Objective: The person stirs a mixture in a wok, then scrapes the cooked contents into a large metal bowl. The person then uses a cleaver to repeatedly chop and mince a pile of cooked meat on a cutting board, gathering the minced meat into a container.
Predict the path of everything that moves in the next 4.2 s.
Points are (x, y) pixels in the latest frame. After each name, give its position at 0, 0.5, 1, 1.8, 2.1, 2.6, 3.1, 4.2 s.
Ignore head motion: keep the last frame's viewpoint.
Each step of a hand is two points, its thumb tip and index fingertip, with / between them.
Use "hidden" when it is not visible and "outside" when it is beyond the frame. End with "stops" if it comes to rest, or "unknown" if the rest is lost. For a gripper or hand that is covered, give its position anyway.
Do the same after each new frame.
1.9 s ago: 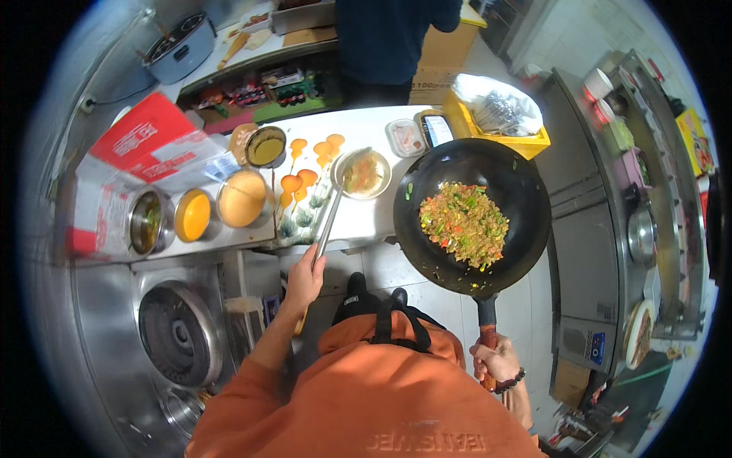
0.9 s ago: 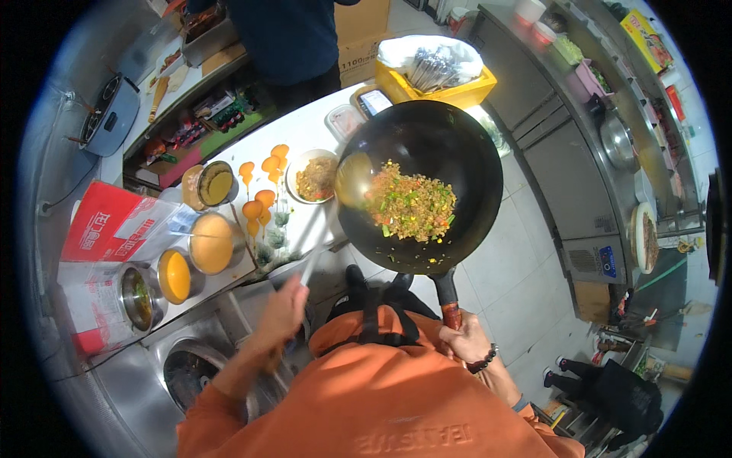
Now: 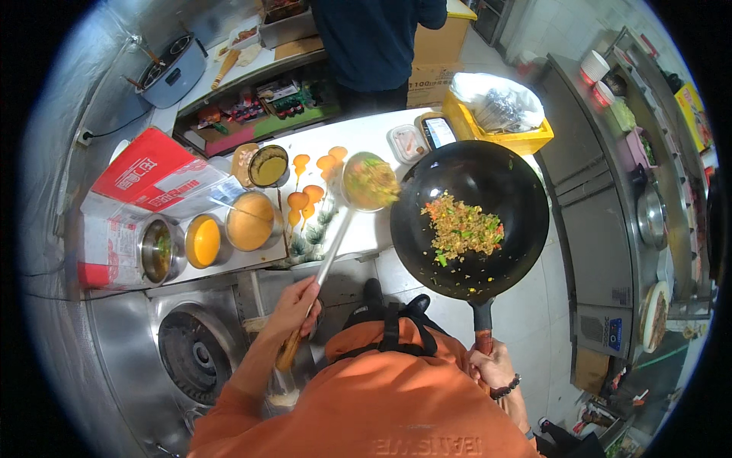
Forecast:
black wok with red-brown handle: (470, 220) (473, 223) (449, 214) (436, 208) (452, 219) (467, 225) (449, 217) (474, 206)
long steel ladle with wooden grip: (335, 246) (333, 217) (404, 243) (386, 268) (332, 241) (319, 209) (382, 247) (329, 219)
left hand: (317, 286)/(327, 282) (314, 268)/(310, 243) (348, 268)/(359, 247) (338, 297)/(354, 304) (300, 275)/(316, 271) (299, 254)/(295, 233) (352, 276)/(355, 265) (318, 263)/(316, 250)
right hand: (471, 356)/(472, 357) (459, 359)/(459, 360) (437, 355)/(438, 354) (415, 352)/(417, 342) (429, 355)/(432, 355) (436, 361)/(437, 361) (426, 359)/(431, 360) (497, 345)/(501, 344)

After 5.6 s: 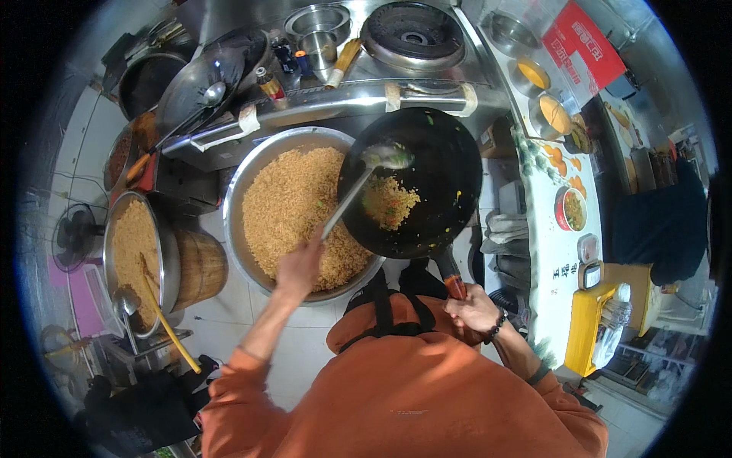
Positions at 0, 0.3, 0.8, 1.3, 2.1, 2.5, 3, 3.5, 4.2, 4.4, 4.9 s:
black wok with red-brown handle: (409, 183) (393, 180) (397, 178) (406, 171) (426, 172) (441, 177) (493, 182) (514, 176) (500, 175) (480, 162) (414, 158)
long steel ladle with wooden grip: (347, 202) (351, 241) (323, 223) (318, 231) (382, 268) (417, 258) (512, 212) (561, 210) (495, 166) (407, 183) (352, 241)
left hand: (317, 252)/(315, 226) (321, 290)/(321, 269) (316, 257)/(315, 243) (311, 275)/(307, 262) (354, 307)/(364, 301) (379, 293)/(396, 295) (489, 240)/(485, 236) (547, 224)/(547, 208) (480, 214)/(471, 199) (400, 224)/(393, 203) (309, 279)/(322, 254)
right hand: (445, 304)/(450, 308) (423, 285)/(434, 295) (425, 289)/(434, 294) (446, 301)/(448, 302) (449, 306)/(451, 303) (461, 309)/(463, 306) (497, 282)/(499, 293) (506, 275)/(506, 287) (509, 266)/(509, 278) (502, 267)/(499, 275) (472, 256)/(476, 259)

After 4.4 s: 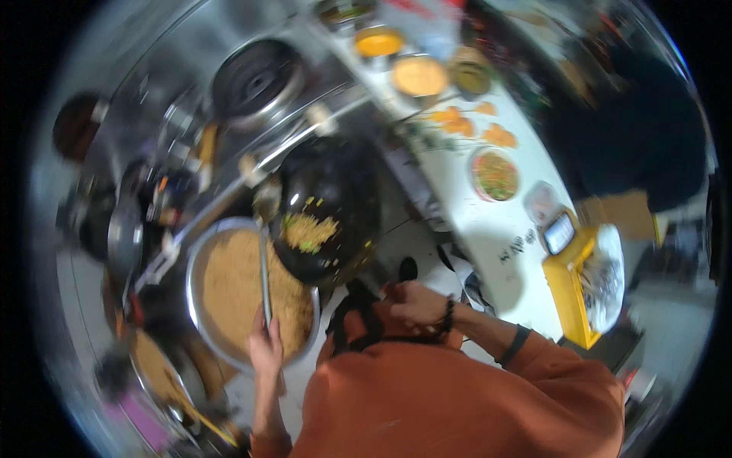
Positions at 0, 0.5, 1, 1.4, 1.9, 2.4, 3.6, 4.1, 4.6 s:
black wok with red-brown handle: (325, 212) (266, 245) (255, 250) (251, 248) (240, 260) (228, 263) (250, 113) hidden hidden
long steel ladle with wooden grip: (265, 275) (272, 323) (288, 306) (264, 275) (272, 293) (266, 315) (271, 151) hidden hidden
left hand: (273, 316)/(262, 299) (258, 362)/(255, 342) (293, 345)/(281, 329) (287, 310)/(265, 295) (293, 329)/(278, 314) (283, 345)/(270, 337) (269, 147)/(287, 151) (286, 355)/(284, 351) outside
right hand: (395, 311)/(399, 316) (350, 318)/(357, 317) (331, 313)/(339, 311) (330, 304)/(344, 295) (319, 299)/(327, 280) (314, 299)/(315, 279) (315, 157)/(307, 169) (275, 368)/(287, 375) outside

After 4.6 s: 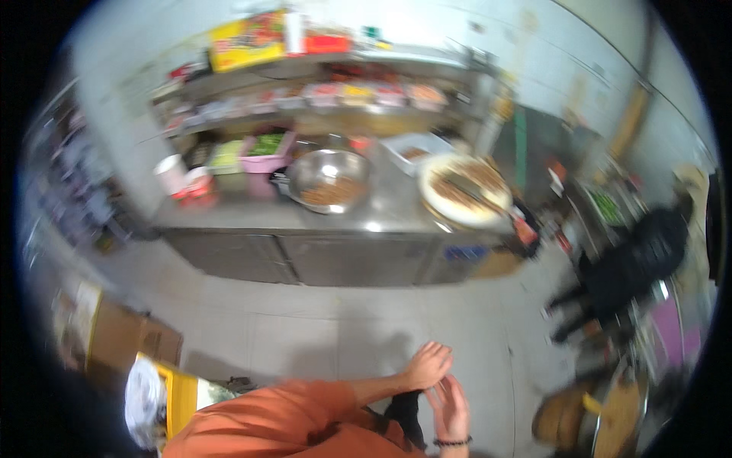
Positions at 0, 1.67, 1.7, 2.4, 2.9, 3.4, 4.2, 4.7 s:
steel cleaver: (467, 187) (460, 184) (461, 182) (480, 200) (478, 195) (484, 198) (478, 193) (475, 196)
left hand: (447, 364)/(448, 353) (471, 205)/(470, 210) (470, 202)/(471, 209) (478, 217)/(473, 224) (481, 214)/(479, 221) (487, 219)/(484, 221) (483, 212)/(483, 217) (479, 213)/(479, 222)
right hand: (457, 386)/(447, 374) (496, 202)/(492, 198) (497, 202)/(491, 199) (500, 202)/(495, 197) (493, 208)/(487, 203) (491, 210)/(485, 203) (490, 207)/(486, 203) (499, 182)/(494, 178)

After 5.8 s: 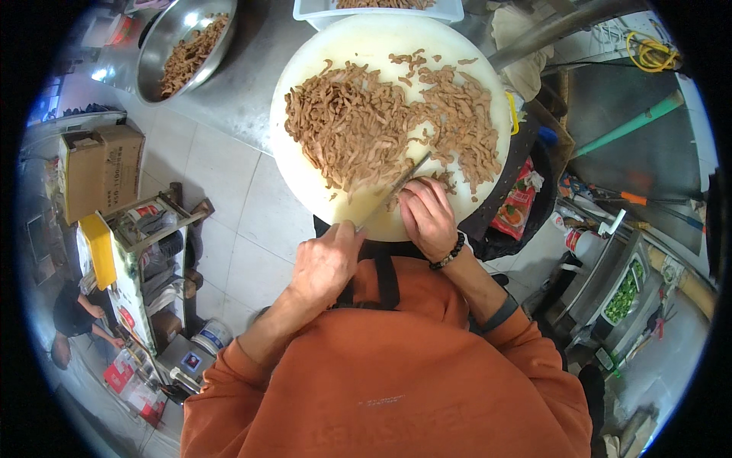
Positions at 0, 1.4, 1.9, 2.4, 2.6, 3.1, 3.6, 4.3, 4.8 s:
steel cleaver: (395, 191) (376, 201) (375, 186) (377, 187) (379, 193) (380, 183) (372, 178) (375, 176) (382, 200)
left hand: (361, 235)/(345, 243) (341, 246)/(324, 255) (346, 238)/(330, 248) (349, 231)/(332, 244) (348, 244)/(332, 253) (349, 231)/(334, 243) (344, 215)/(329, 231) (350, 219)/(332, 234) (348, 248)/(332, 258)
right hand: (405, 203)/(404, 193) (409, 206)/(402, 194) (442, 177)/(434, 157) (403, 207)/(395, 197) (405, 209)/(399, 197) (408, 210)/(399, 198) (473, 169)/(480, 155) (415, 189)/(405, 177) (411, 194)/(406, 189)

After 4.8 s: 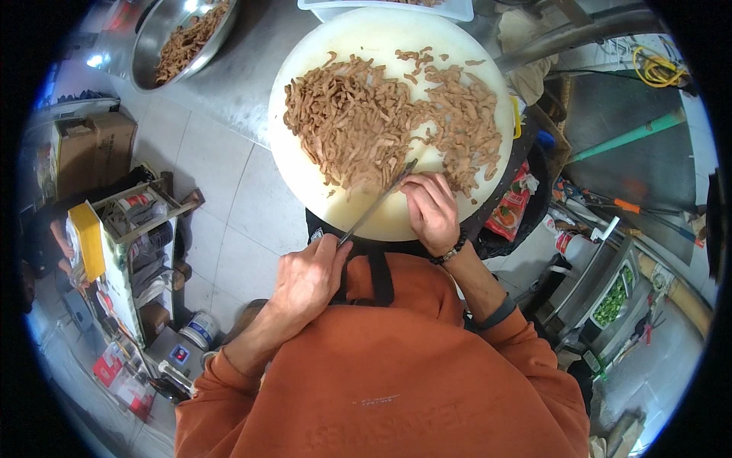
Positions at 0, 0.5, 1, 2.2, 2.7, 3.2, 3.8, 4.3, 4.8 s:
steel cleaver: (381, 199) (379, 168) (378, 174) (390, 192) (374, 180) (399, 191) (392, 194) (391, 197) (378, 182)
left hand: (345, 247)/(329, 256) (352, 216)/(336, 229) (350, 216)/(333, 232) (354, 228)/(333, 239) (345, 224)/(325, 238) (362, 236)/(344, 243) (363, 239)/(347, 250) (356, 238)/(335, 247) (348, 226)/(328, 239)
right hand: (410, 193)/(406, 189) (423, 196)/(413, 183) (441, 173)/(438, 163) (467, 179)/(460, 163) (417, 207)/(410, 190) (416, 200)/(412, 191) (411, 205)/(409, 199) (462, 174)/(461, 162) (413, 209)/(404, 193)

